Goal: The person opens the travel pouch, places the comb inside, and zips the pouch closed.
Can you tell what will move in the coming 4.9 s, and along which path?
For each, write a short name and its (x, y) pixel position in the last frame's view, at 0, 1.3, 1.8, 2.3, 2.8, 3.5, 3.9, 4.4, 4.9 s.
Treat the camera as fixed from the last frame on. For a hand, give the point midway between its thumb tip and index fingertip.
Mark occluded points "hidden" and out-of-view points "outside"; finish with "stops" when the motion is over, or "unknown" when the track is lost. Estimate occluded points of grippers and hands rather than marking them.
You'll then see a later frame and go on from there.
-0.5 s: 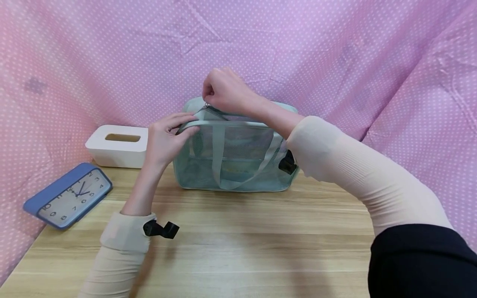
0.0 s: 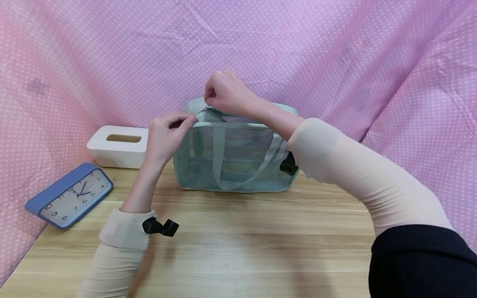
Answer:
right hand: (209, 100) (217, 101) (224, 104) (232, 105) (244, 105) (266, 108) (279, 108) (293, 113) (307, 124)

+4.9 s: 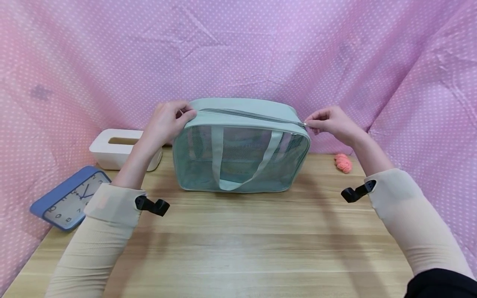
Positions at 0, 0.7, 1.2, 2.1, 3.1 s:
left hand: (191, 113) (191, 112) (191, 112) (191, 113) (170, 117)
right hand: (305, 123) (310, 137) (303, 149) (302, 154) (322, 137)

